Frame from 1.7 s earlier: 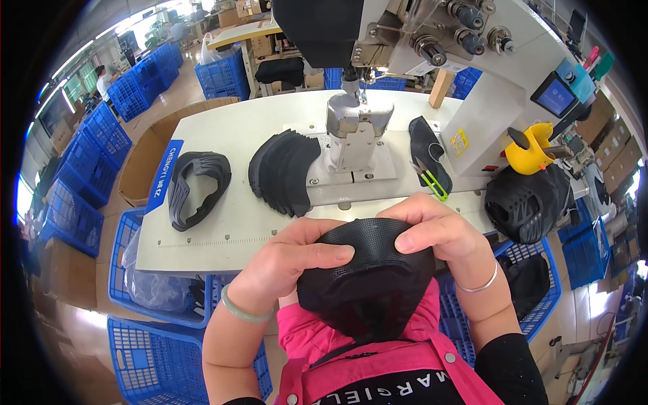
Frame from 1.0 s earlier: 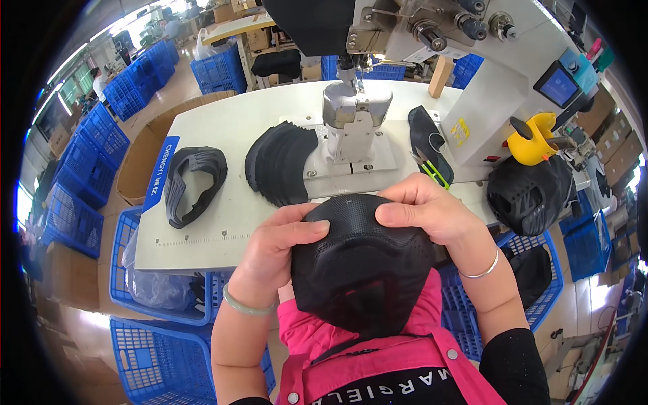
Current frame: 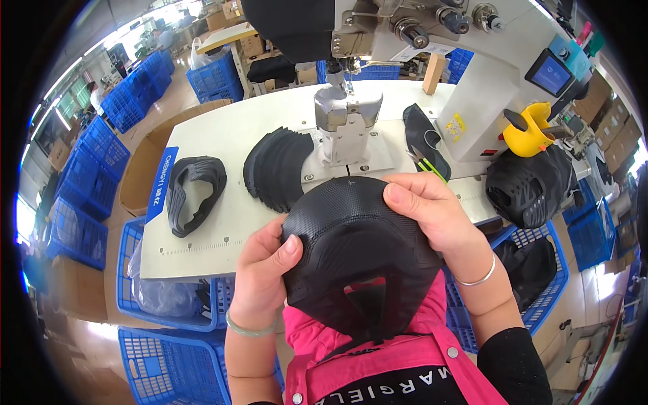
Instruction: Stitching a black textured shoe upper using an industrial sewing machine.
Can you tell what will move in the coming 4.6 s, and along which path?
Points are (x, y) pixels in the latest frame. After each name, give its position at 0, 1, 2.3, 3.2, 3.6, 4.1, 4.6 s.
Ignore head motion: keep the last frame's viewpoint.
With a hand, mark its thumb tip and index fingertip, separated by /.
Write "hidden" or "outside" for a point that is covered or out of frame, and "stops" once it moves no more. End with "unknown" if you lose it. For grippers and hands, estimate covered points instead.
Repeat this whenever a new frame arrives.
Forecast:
black textured shoe upper: (360, 255) (372, 266) (354, 274) (363, 275) (374, 271) (371, 273) (361, 253)
left hand: (299, 239)/(318, 213) (285, 241)/(315, 207) (312, 248)/(339, 231) (349, 272)/(362, 244) (344, 258)/(357, 243) (347, 251)/(357, 238) (340, 221)/(328, 221)
right hand: (383, 188)/(364, 206) (391, 213)/(409, 241) (408, 243)/(371, 218) (403, 251)/(378, 232) (385, 253)/(374, 242) (371, 250)/(365, 242) (357, 224)/(372, 216)

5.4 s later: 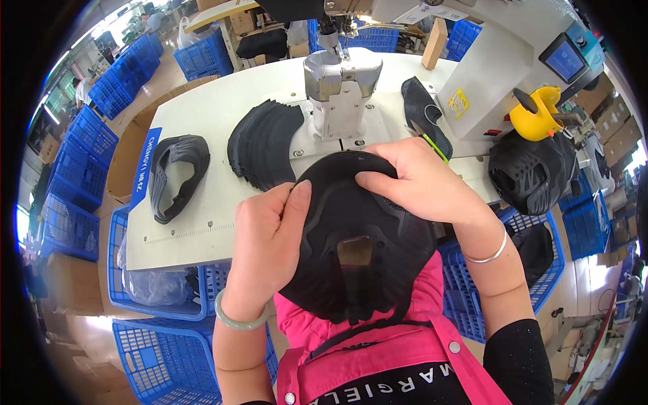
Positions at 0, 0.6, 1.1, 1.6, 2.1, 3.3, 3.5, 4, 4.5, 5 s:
black textured shoe upper: (354, 235) (351, 246) (354, 250) (348, 239) (430, 257) (419, 267) (387, 249) (379, 241) (382, 248) (388, 254)
left hand: (306, 185)/(293, 217) (328, 201)/(319, 198) (323, 204)/(316, 205) (327, 196)/(319, 192) (426, 326)/(440, 315) (396, 265)/(386, 220) (343, 235)/(329, 219) (324, 241)/(312, 231) (319, 240)/(316, 232) (316, 237)/(323, 225)
right hand: (364, 174)/(373, 173) (365, 200)/(351, 189) (373, 202)/(358, 196) (355, 193)/(356, 185) (462, 234)/(472, 233) (494, 251)/(491, 246) (449, 187)/(418, 171) (432, 187)/(421, 201) (415, 183)/(418, 208) (400, 189)/(405, 211)

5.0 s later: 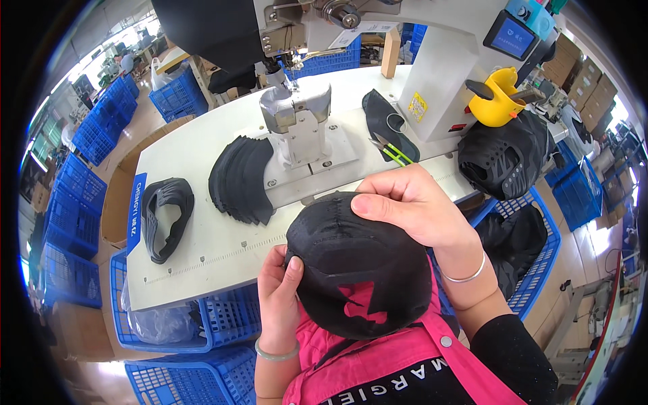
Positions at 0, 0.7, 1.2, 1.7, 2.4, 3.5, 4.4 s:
black textured shoe upper: (359, 263) (360, 265) (348, 261) (351, 264) (334, 235) (334, 218) (349, 213)
metal bobbin cover: (277, 108) (277, 108) (277, 108) (277, 108) (275, 110) (250, 140) (250, 140)
left hand: (294, 258)/(299, 246) (295, 262)/(299, 251) (297, 266)/(295, 261) (299, 268)/(297, 264) (298, 122)/(265, 97) (306, 230)/(290, 200) (321, 236)/(296, 191)
right hand: (353, 203)/(365, 221) (349, 223)/(352, 224) (356, 215)/(360, 222) (360, 217)/(359, 227) (345, 165)/(342, 173) (358, 190)/(355, 172) (348, 166)/(340, 150)

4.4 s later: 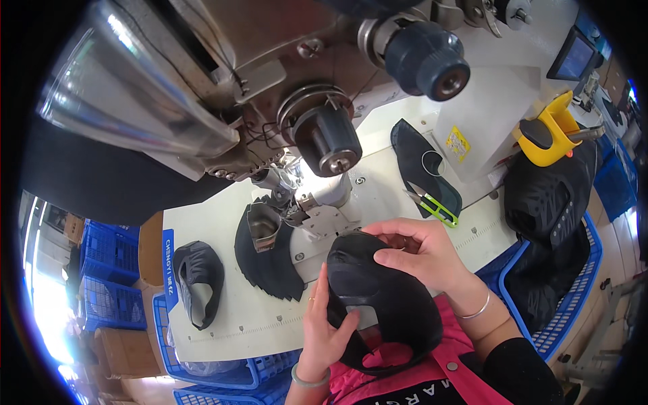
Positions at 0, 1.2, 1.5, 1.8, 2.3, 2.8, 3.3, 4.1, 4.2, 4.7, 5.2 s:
black textured shoe upper: (381, 299) (297, 331) (302, 332) (304, 328) (343, 306) (353, 316) (357, 328) (363, 334) (360, 333) (357, 328) (362, 316)
left hand: (355, 312)/(325, 267) (318, 331)/(352, 282) (326, 332)/(364, 284) (331, 330)/(365, 283) (295, 291)/(301, 263) (319, 273)/(323, 282) unknown
right hand: (378, 256)/(367, 232) (442, 11)/outside outside (465, 114)/(497, 34) (325, 253)/(332, 244) (327, 280)/(359, 273) (321, 270)/(338, 289) (339, 294)/(365, 303) (348, 309)/(358, 307) (350, 284)/(342, 291) (350, 268)/(366, 283)

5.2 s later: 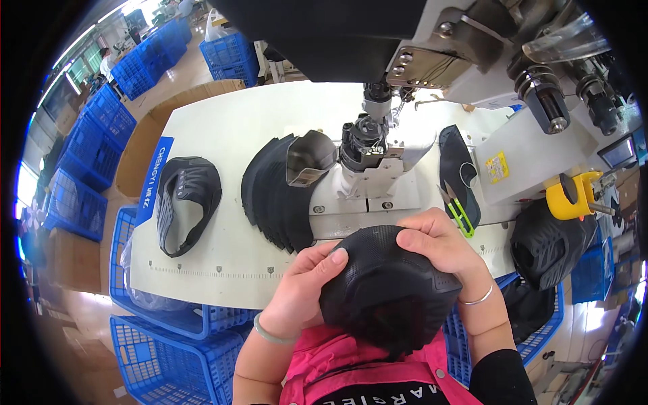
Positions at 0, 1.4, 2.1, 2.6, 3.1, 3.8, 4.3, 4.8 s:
black textured shoe upper: (389, 289) (389, 285) (388, 285) (381, 274) (377, 276) (379, 294) (392, 297) (400, 296)
left hand: (339, 251)/(365, 242) (327, 299)/(360, 264) (332, 284)/(360, 256) (311, 259)/(327, 250) (314, 262)/(330, 249) (365, 266)/(376, 256) (368, 269)/(382, 261) (376, 292)/(376, 261)
right hand: (395, 234)/(398, 256) (439, 239)/(415, 228) (438, 237)/(414, 224) (437, 257)/(419, 254) (432, 248)/(416, 244) (401, 252)/(390, 250) (397, 256)/(389, 260) (407, 262)/(400, 267)

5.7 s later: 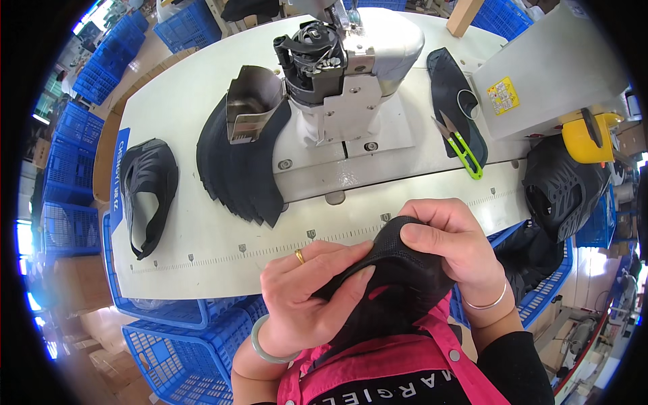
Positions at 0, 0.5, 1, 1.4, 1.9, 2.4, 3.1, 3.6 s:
black textured shoe upper: (390, 281) (390, 282) (390, 284) (391, 285) (389, 288) (417, 288) (431, 298) (435, 301)
left hand: (361, 270)/(366, 247) (362, 273)/(366, 248) (362, 277)/(365, 253) (363, 278)/(363, 258) (365, 281)/(363, 263) (397, 301)/(397, 278) (407, 307)/(398, 284) (392, 308)/(390, 297)
right hand: (403, 229)/(392, 240) (400, 231)/(390, 243) (399, 232)/(388, 246) (395, 231)/(387, 250) (394, 242)/(387, 253) (428, 297)/(415, 265) (428, 300)/(414, 272) (428, 302)/(417, 273)

